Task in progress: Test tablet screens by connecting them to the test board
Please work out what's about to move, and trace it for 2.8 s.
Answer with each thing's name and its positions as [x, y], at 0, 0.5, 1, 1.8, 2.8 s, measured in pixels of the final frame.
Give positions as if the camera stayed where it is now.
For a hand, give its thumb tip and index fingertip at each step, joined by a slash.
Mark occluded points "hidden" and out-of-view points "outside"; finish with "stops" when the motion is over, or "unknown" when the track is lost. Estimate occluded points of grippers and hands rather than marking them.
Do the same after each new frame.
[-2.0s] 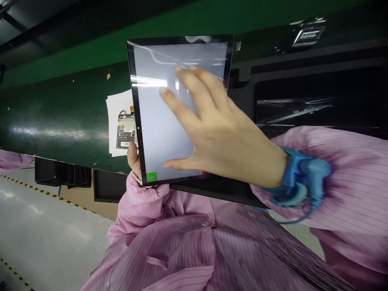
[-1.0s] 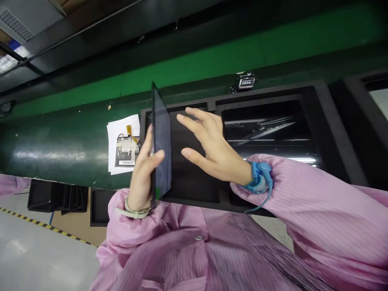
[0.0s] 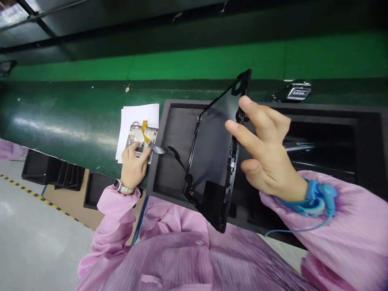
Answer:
tablet screen panel: [215, 154] [219, 147] [212, 153] [196, 153] [196, 153]
left hand: [144, 156]/[151, 147] [145, 156]/[152, 148] [144, 154]/[147, 147] [153, 138]/[153, 140] [157, 137]/[156, 142]
right hand: [243, 169]/[229, 124] [249, 163]/[219, 120] [232, 161]/[234, 129] [165, 148]/[164, 145] [160, 142]/[162, 147]

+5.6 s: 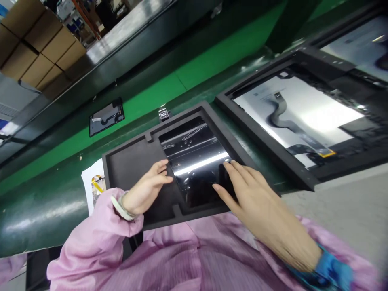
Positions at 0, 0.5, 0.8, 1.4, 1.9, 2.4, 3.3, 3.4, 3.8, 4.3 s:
tablet screen panel: [197, 162] [204, 163] [249, 144] [143, 176] [138, 181] [136, 186] stops
yellow test board flex cable: [96, 185] [96, 185] [96, 185] [96, 185] [96, 185] [91, 178] [96, 174] [94, 174] [100, 176] [110, 183]
left hand: [172, 177]/[168, 160] [173, 175]/[178, 155] [190, 223]/[201, 194] [129, 206]/[125, 187] [120, 210]/[122, 199] [98, 177]/[103, 175] [97, 174]/[103, 169] [96, 175]/[105, 176] [101, 176]/[108, 179] [112, 182]/[118, 183]
right hand: [216, 184]/[224, 164] [194, 212]/[210, 169] [266, 183]/[266, 165] [154, 196]/[160, 187] [163, 204]/[166, 186] [135, 177]/[130, 158] [135, 179]/[137, 175] [130, 184]/[129, 183] [114, 194]/[125, 201] [124, 195]/[130, 197]

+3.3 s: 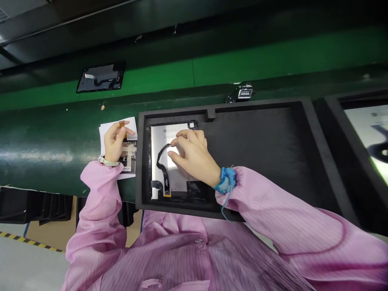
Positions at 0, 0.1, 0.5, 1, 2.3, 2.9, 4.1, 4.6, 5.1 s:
yellow test board flex cable: [123, 126] [123, 125] [129, 130] [140, 143] [142, 155] hidden hidden hidden [128, 145]
left hand: [125, 127]/[129, 124] [125, 128]/[130, 133] [131, 132]/[133, 139] [142, 143]/[145, 147] [149, 152]/[143, 160] [152, 154]/[142, 162] [153, 155]/[144, 161] [152, 155]/[145, 161] [125, 166]/[127, 159]
right hand: [170, 151]/[171, 146] [165, 153]/[163, 152] [154, 158]/[158, 171] [156, 164]/[163, 168] [152, 157]/[159, 161] [150, 158]/[159, 161] [150, 158]/[159, 162] [149, 159]/[158, 163] [202, 183]/[198, 168]

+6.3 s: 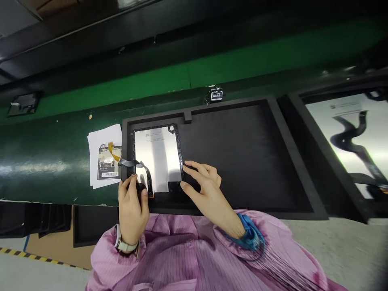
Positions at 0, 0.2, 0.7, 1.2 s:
tablet screen panel: [158, 160] [159, 159] [156, 161] [111, 170]
left hand: [144, 190]/[139, 173] [144, 190]/[140, 176] [142, 192]/[138, 177] [87, 165]/[95, 149]
right hand: [181, 181]/[177, 173] [181, 180]/[184, 162] [177, 168]/[168, 150] [117, 195]/[116, 167]

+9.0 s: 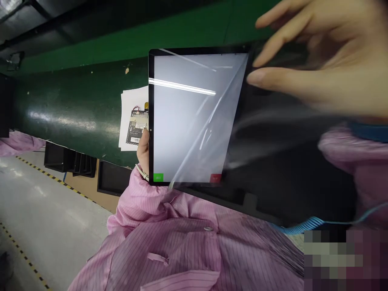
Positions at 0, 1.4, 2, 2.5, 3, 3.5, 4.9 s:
tablet screen panel: [194, 117] hidden [216, 131] [208, 131] [208, 135] [209, 137] [201, 138]
right hand: [239, 74]/[238, 59] [221, 134]/[218, 91] [237, 143]/[221, 93] [246, 147]/[222, 100] unknown

